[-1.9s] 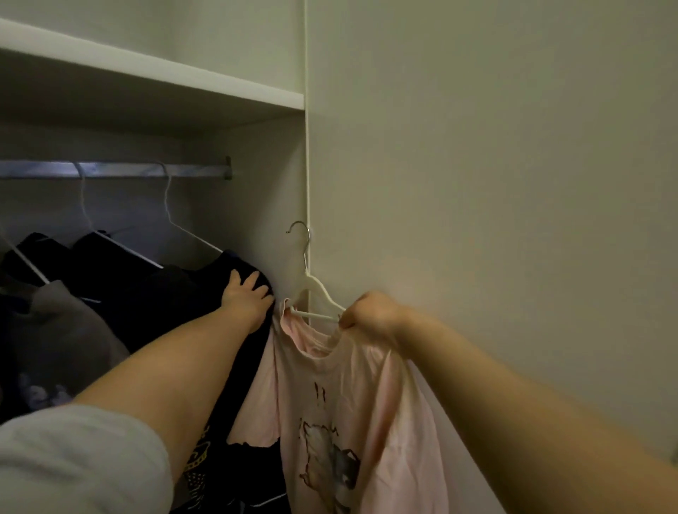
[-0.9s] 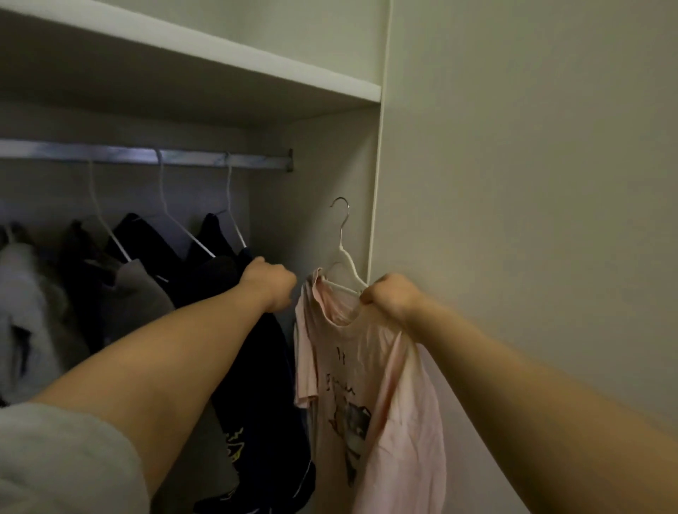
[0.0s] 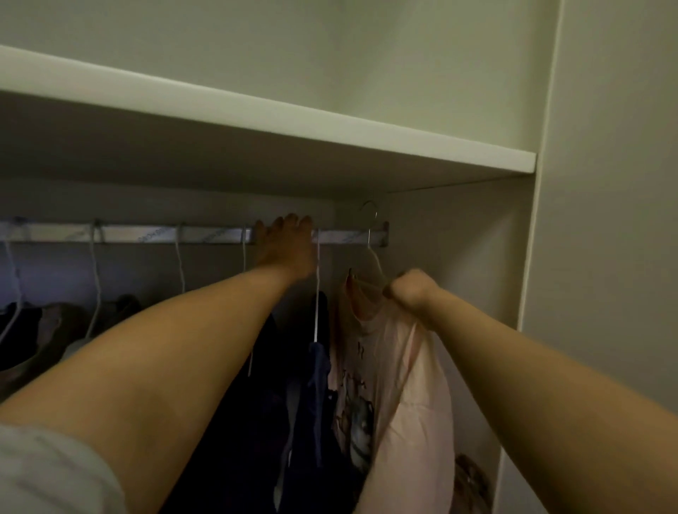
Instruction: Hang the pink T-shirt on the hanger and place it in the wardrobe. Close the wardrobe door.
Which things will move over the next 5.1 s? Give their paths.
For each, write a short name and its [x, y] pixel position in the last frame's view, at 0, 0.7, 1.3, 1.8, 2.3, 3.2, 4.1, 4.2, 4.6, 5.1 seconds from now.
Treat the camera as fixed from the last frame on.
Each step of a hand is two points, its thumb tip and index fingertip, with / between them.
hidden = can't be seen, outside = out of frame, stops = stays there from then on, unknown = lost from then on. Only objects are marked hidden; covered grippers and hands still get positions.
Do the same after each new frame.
pink T-shirt on a white hanger: [390, 408] [395, 428] outside stops
white wardrobe door with a black knob: [614, 244] [614, 244] [614, 244] [614, 244] [614, 244] [614, 244] [614, 244] [614, 244] [614, 244] outside
left hand: [312, 249]/[307, 215] [315, 277]/[300, 231] [280, 404]/[280, 372] outside unknown
right hand: [387, 292]/[383, 302] [380, 318]/[384, 320] [349, 405]/[347, 416] outside unknown

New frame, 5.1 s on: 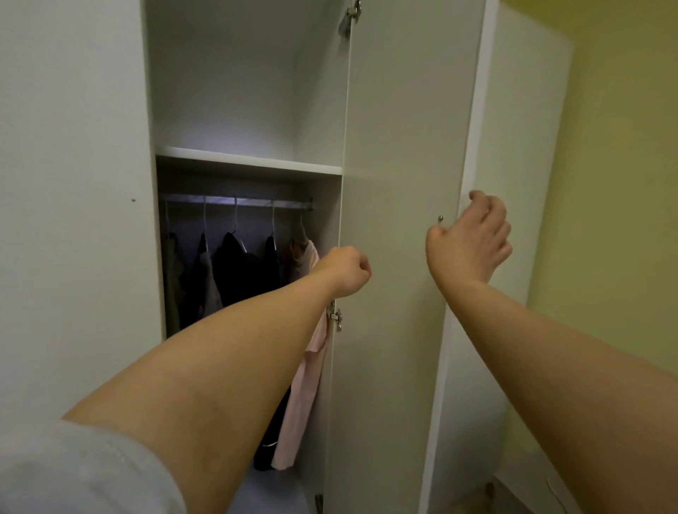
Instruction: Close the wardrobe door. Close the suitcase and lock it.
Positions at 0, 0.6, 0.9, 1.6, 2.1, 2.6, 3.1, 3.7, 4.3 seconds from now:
white wardrobe door with a black knob: [397, 265] [358, 268] [297, 260] [260, 275] [254, 282] [211, 343] hidden hidden hidden
left hand: [360, 269]/[368, 274] [295, 218]/[300, 215] [207, 214]/[218, 215] [93, 321]/[108, 321] [128, 336]/[140, 334] [32, 405]/[45, 404] outside outside outside
right hand: [448, 229]/[476, 192] [326, 210]/[346, 208] [211, 237]/[233, 212] [128, 319]/[142, 308] [170, 327]/[187, 321] [58, 401]/[70, 395] outside outside outside

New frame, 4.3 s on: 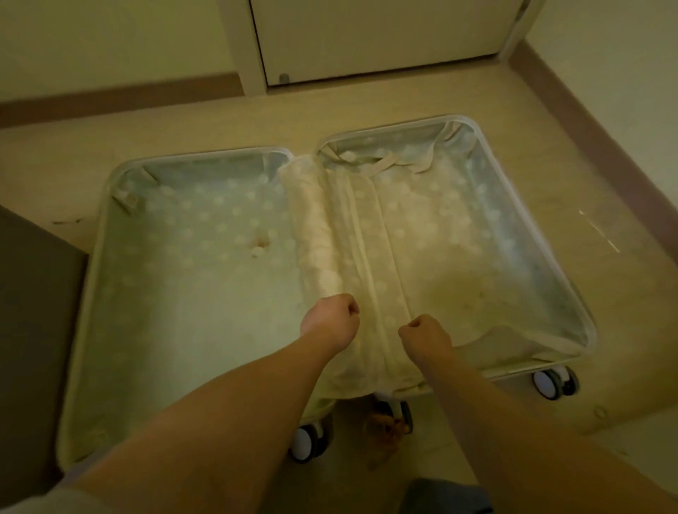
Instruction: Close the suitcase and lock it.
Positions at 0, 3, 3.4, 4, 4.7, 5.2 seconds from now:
blue hard-shell suitcase with stickers: [323, 276] [366, 260] [367, 255] [400, 238] [334, 253] [305, 280]
left hand: [350, 306]/[356, 305] [397, 316]/[362, 296] [557, 282]/[540, 255] [626, 288]/[613, 291] [577, 273]/[541, 287] [445, 348]/[433, 337]
right hand: [405, 327]/[405, 329] [532, 327]/[548, 322] [534, 322]/[555, 318] [529, 329]/[535, 327] [514, 315]/[555, 300] [561, 309]/[524, 292]

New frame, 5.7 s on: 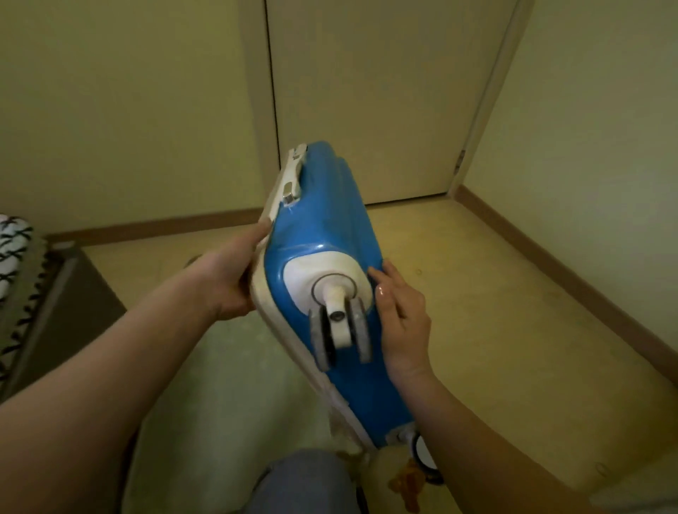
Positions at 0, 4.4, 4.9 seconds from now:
left hand: [276, 218]/[306, 240] [212, 409]/[229, 411] [218, 409]/[236, 412]
right hand: [380, 281]/[364, 263] [404, 413]/[405, 402] [392, 444]/[392, 445]

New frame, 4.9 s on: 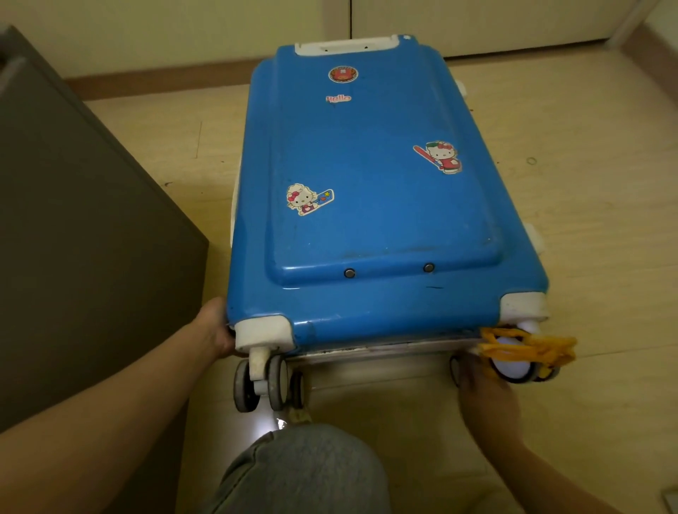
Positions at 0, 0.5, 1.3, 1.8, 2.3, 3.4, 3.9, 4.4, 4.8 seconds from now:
blue hard-shell suitcase with stickers: [381, 196] [410, 189] [428, 186] [444, 186] [450, 186] [490, 213] [503, 212] [514, 212] [511, 210]
left hand: [244, 297]/[264, 304] [327, 325]/[340, 317] [328, 247]/[323, 214] [392, 280]/[386, 264] [417, 283]/[410, 270] [350, 203]/[351, 189] unknown
right hand: [457, 376]/[456, 377] [493, 369]/[490, 370] [470, 374]/[472, 366] [568, 352]/[568, 338] [575, 356]/[572, 360] [461, 319]/[455, 311] unknown

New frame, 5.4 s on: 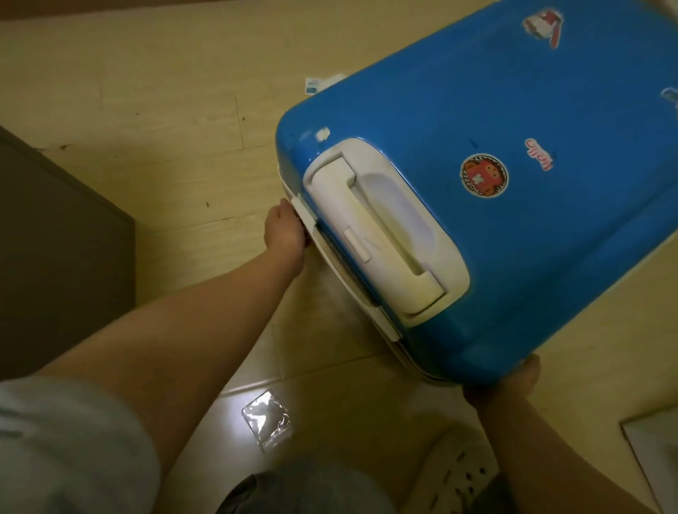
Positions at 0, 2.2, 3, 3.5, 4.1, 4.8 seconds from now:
blue hard-shell suitcase with stickers: [509, 175] [578, 192] [570, 176] [531, 164] [541, 173] [500, 166]
left hand: [285, 201]/[305, 205] [372, 187]/[379, 177] [331, 222]/[329, 218] [340, 237]/[337, 234] [356, 257]/[353, 252] [318, 263]/[321, 255]
right hand: [522, 345]/[494, 334] [444, 320]/[446, 314] [432, 286]/[433, 285] [391, 259]/[384, 259] [464, 382]/[452, 376] [465, 323]/[447, 326]

